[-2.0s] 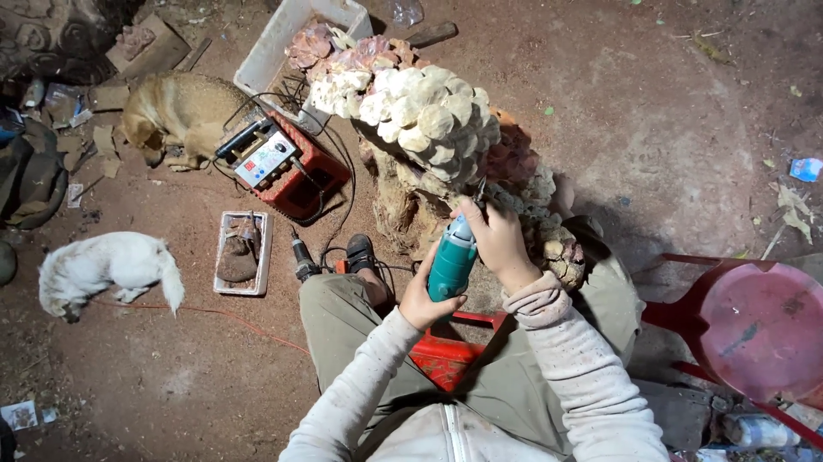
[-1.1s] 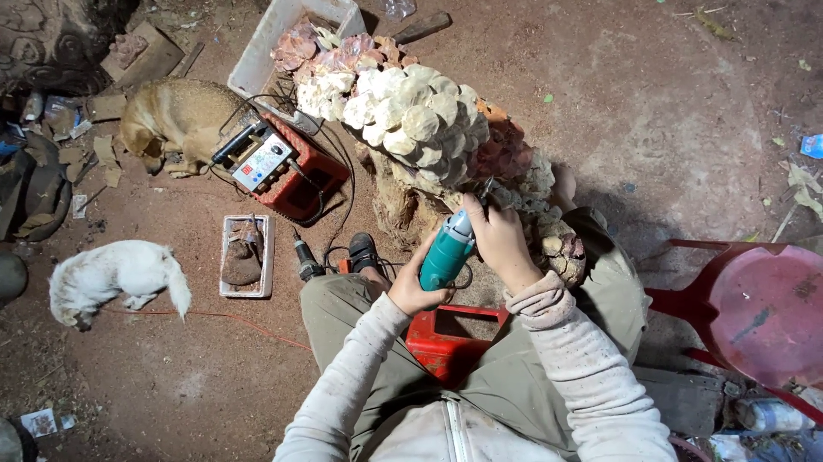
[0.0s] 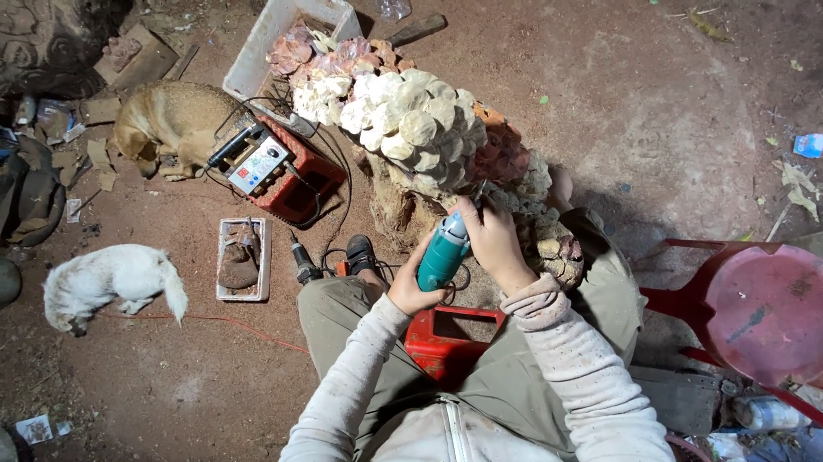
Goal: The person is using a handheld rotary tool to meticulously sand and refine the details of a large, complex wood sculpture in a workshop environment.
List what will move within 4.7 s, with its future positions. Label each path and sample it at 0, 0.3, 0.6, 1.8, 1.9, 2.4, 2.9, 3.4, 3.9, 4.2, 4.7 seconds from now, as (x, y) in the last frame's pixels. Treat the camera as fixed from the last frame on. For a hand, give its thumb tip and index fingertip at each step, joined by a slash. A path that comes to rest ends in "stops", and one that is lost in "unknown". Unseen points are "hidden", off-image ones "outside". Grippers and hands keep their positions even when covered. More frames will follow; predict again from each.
teal rotary tool: (444, 253) (445, 252) (442, 252) (430, 249) (426, 250) (452, 253) (454, 250) (456, 253) (469, 261) (487, 265) (476, 265)
left hand: (453, 291)/(433, 230) (456, 288)/(435, 228) (455, 288)/(434, 227) (436, 284)/(420, 223) (433, 286)/(420, 224) (463, 290)/(442, 228) (466, 288)/(447, 225) (477, 289)/(449, 225) (493, 304)/(461, 234) (514, 302)/(469, 233) (499, 298)/(460, 238)
right hand: (455, 195)/(460, 205) (454, 195)/(460, 204) (453, 196)/(457, 207) (451, 193)/(445, 209) (451, 193)/(451, 213) (463, 196)/(470, 213) (474, 185)/(476, 197) (466, 184)/(471, 191) (483, 189)/(478, 221) (501, 185)/(510, 207) (480, 191)/(499, 224)

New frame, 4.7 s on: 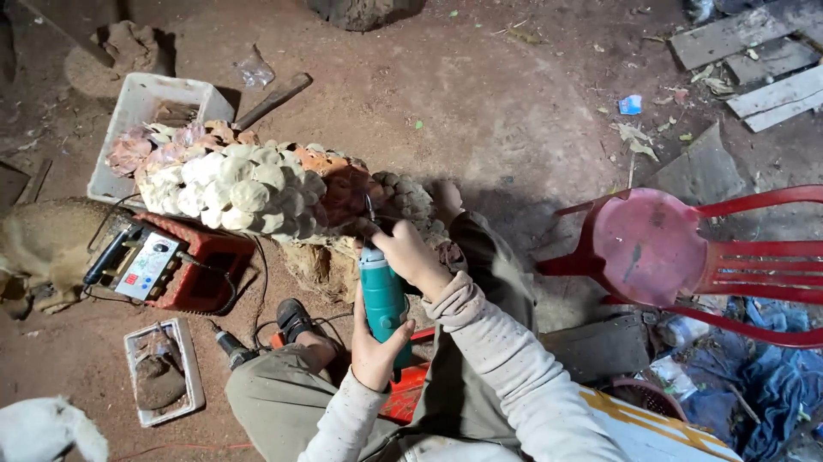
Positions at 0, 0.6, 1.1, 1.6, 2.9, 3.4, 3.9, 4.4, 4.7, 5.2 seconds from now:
teal rotary tool: (382, 298) (381, 296) (381, 298) (389, 302) (359, 289) (356, 292) (360, 299) (382, 320) (426, 290) (422, 290)
left hand: (411, 321)/(364, 277) (411, 323)/(362, 264) (415, 325)/(364, 272) (429, 327)/(375, 276) (386, 319)/(353, 267) (387, 320)/(351, 270) (394, 329)/(355, 280) (413, 366)/(366, 299) (462, 331)/(391, 281) (457, 325)/(387, 278)
right hand: (363, 230)/(388, 254) (382, 225)/(402, 252) (358, 213)/(394, 253) (358, 210)/(395, 247) (327, 243)/(365, 261) (319, 247)/(359, 264) (334, 243)/(370, 255) (346, 247)/(345, 277) (369, 215)/(371, 255) (363, 215)/(365, 255)

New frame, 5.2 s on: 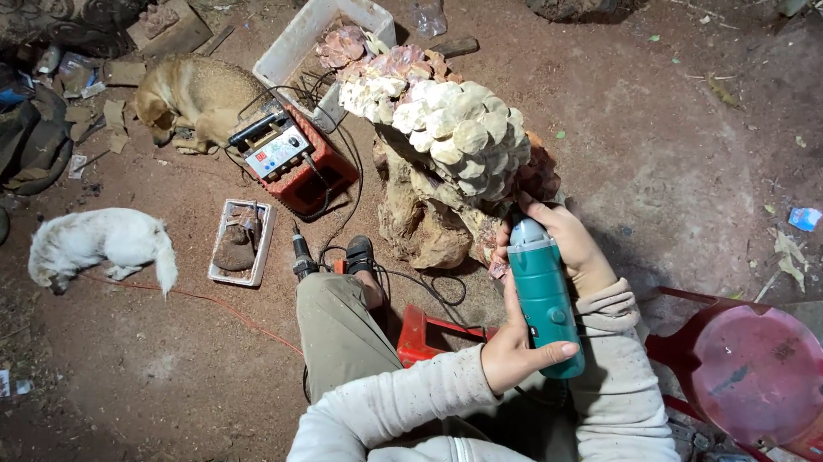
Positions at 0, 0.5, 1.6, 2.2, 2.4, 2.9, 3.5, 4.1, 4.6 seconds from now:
teal rotary tool: (543, 295) (543, 296) (542, 303) (557, 293) (561, 292) (568, 291) (571, 292) (569, 290) (583, 285)
left hand: (569, 346)/(508, 266) (569, 349)/(509, 268) (570, 355)/(515, 271) (587, 337)/(524, 264) (595, 334)/(529, 260) (601, 329)/(530, 263) (604, 331)/(536, 263) (604, 327)/(535, 262) (621, 320)/(544, 263)
right hand: (520, 197)/(500, 235) (521, 199)/(501, 232) (520, 210)/(498, 244) (521, 202)/(507, 230) (520, 203)/(511, 230) (524, 199)/(515, 228) (529, 201)/(519, 233) (522, 200)/(511, 231) (525, 202)/(511, 229)

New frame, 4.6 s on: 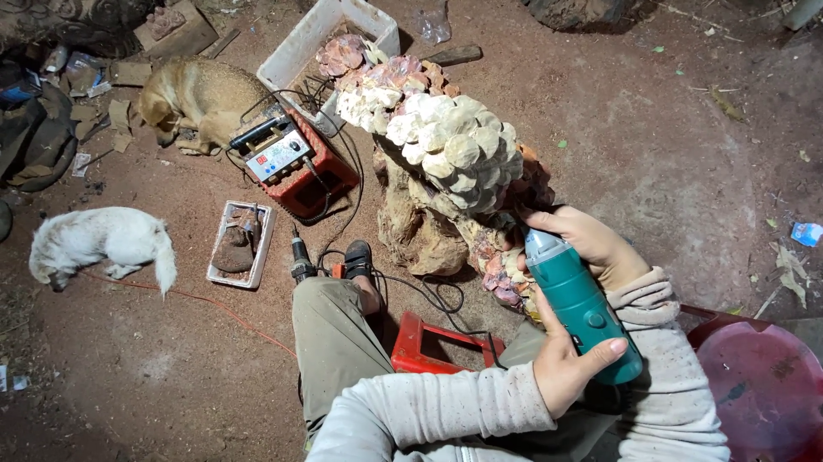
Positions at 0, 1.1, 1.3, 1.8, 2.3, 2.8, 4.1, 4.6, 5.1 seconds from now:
teal rotary tool: (579, 303) (582, 309) (571, 308) (555, 305) (523, 309) (493, 296) (539, 312) (485, 342) (464, 386)
left hand: (616, 341)/(540, 279) (615, 354)/(550, 276) (606, 351)/(538, 280) (585, 346)/(528, 272) (548, 355)/(509, 275) (519, 330)/(485, 260) (565, 362)/(510, 278) (493, 413)/(472, 305) (457, 457)/(450, 365)
right hand: (522, 217)/(507, 244) (542, 216)/(534, 251) (524, 222)/(513, 258) (518, 214)/(508, 251) (522, 228)/(500, 243) (492, 215)/(478, 228) (540, 219)/(512, 221) (506, 266)/(487, 283) (487, 304)/(460, 324)

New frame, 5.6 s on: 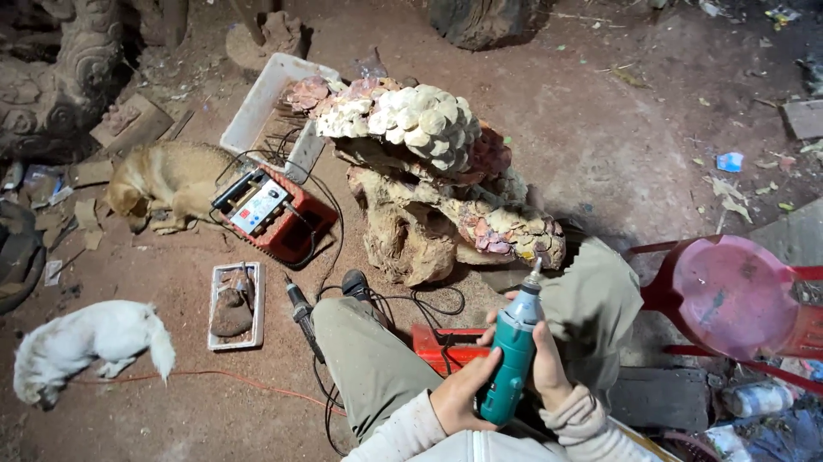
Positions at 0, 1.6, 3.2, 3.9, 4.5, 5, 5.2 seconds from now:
teal rotary tool: (511, 355) (715, 305) (707, 294) (710, 303) (719, 305) stops
left hand: (502, 426)/(496, 349) (448, 267)/(458, 252) unknown
right hand: (541, 326)/(505, 300) (692, 302)/(732, 309) (679, 296)/(718, 312) (649, 310)/(676, 310) (647, 298)/(662, 279) (615, 301)/(630, 281) (638, 299)/(652, 282)

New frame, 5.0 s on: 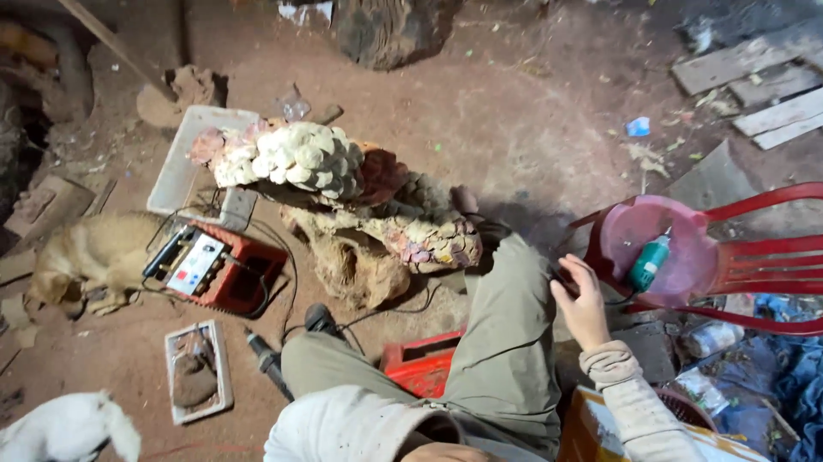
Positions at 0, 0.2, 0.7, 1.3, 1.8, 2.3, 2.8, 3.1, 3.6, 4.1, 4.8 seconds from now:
teal rotary tool: (649, 263) (649, 263) (649, 271) (645, 249) (639, 223) (449, 262) (323, 360) (306, 362) (291, 369) (264, 300) (270, 277)
left hand: outside/(548, 431) (520, 442)/(568, 394) (477, 339)/(474, 306) (431, 300)/(419, 291) (440, 326)/(431, 309) (399, 392)/(379, 337) (380, 420)/(350, 358) (364, 431)/(340, 376) (343, 392)/(310, 337) (311, 326)/(285, 274) (317, 306)/(292, 254)
right hand: (553, 283)/(563, 261) (576, 274)/(584, 256) (643, 271)/(664, 275) (602, 222)/(616, 217) (638, 215)/(668, 205) (499, 266)/(477, 187) (316, 288)/(311, 297) (309, 272)/(301, 301) (296, 281)/(288, 312) (275, 221)/(283, 249) (282, 201)/(296, 234)

